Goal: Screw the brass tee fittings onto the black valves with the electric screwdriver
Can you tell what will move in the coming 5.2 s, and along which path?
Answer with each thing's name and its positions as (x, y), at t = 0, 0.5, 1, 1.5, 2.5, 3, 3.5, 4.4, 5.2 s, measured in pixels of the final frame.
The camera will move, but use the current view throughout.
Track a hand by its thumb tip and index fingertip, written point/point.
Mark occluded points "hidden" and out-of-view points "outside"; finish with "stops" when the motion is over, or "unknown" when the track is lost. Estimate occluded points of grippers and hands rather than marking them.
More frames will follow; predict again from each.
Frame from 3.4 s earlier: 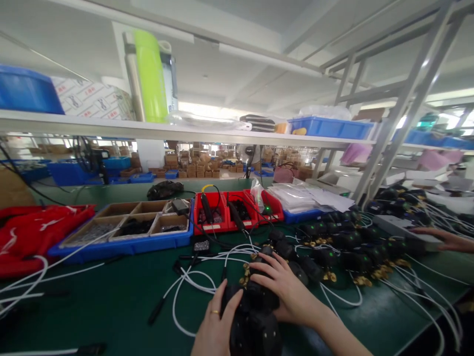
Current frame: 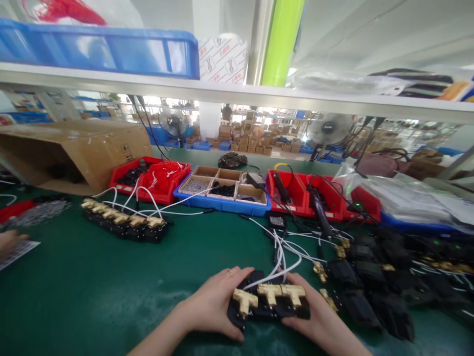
three black valves with brass tees: (269, 300) (272, 328) hidden hidden hidden hidden hidden hidden hidden
row of six black valves with brass tees: (124, 221) (124, 221) (126, 229) (134, 229) (126, 263) (135, 288) (149, 289) (143, 288) (149, 314)
left hand: (244, 345)/(252, 271) (236, 350)/(251, 294) (91, 223)/(95, 219) (100, 201)/(98, 201) (100, 228)/(101, 232) (100, 255)/(103, 255) (99, 256)/(100, 255) (102, 255)/(101, 257) (109, 276)/(104, 276)
right hand: (290, 319)/(282, 277) (275, 312)/(271, 289) (195, 253)/(195, 235) (147, 234)/(151, 221) (149, 269)/(154, 267) (172, 292)/(176, 291) (179, 243)/(194, 245) (173, 291)/(189, 274) (172, 340)/(188, 322)

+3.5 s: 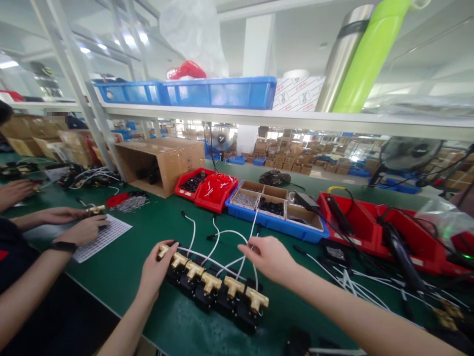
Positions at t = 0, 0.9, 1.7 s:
row of six black valves with brass tees: (207, 286) (206, 282) (215, 310)
left hand: (178, 244)/(174, 244) (181, 243)/(175, 245) (187, 263)/(178, 262)
right hand: (240, 249)/(251, 254) (237, 294)/(248, 283) (242, 344)/(254, 331)

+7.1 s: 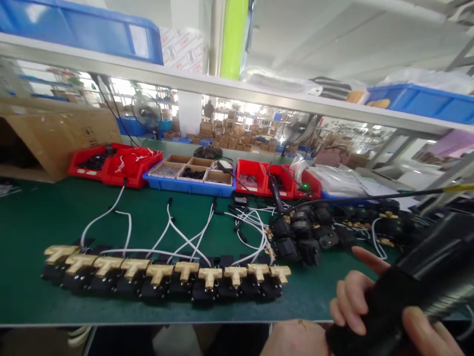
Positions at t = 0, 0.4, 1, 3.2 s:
black electric screwdriver with yellow cord: (411, 292) (398, 274) (374, 245) (393, 255)
left hand: outside (337, 355)/outside (333, 313)/(321, 304) (286, 279)/(291, 272)
right hand: (407, 298)/(352, 253) (454, 275)/(388, 275) (392, 225)/(347, 226) outside/(352, 245)

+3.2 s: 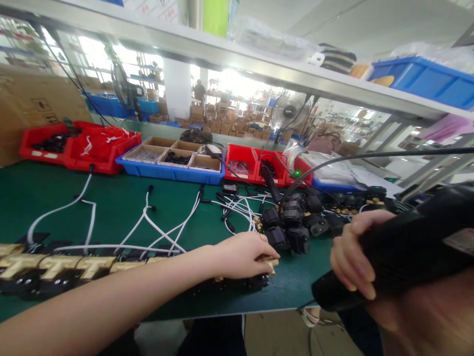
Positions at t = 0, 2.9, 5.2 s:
left hand: (272, 271)/(279, 262) (273, 208)/(278, 209) (274, 262)/(268, 271)

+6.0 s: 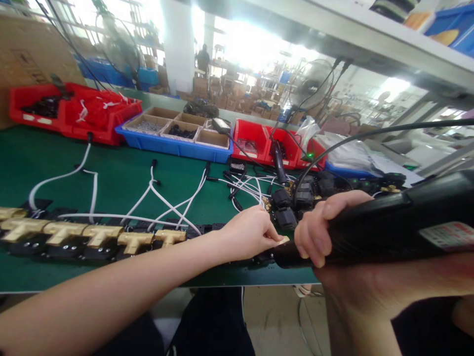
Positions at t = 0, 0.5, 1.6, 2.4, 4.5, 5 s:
black electric screwdriver with yellow cord: (389, 227) (387, 229) (357, 227) (346, 229) hidden (288, 221)
left hand: (284, 243)/(281, 250) (286, 243)/(278, 249) (253, 242)/(263, 246) (255, 243)/(265, 245) (251, 242)/(249, 251) (251, 242)/(250, 252)

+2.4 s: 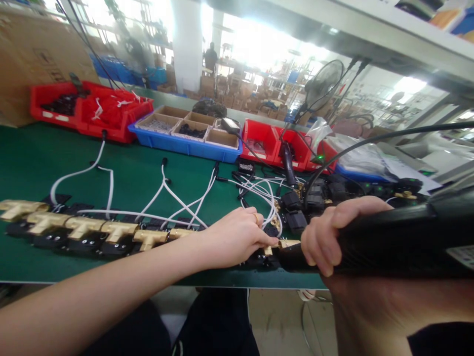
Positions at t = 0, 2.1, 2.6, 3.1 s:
black electric screwdriver with yellow cord: (389, 240) hidden (331, 230) (338, 240)
left hand: (267, 245)/(277, 248) (264, 244)/(261, 253) (263, 244)/(262, 254) (239, 242)/(247, 248)

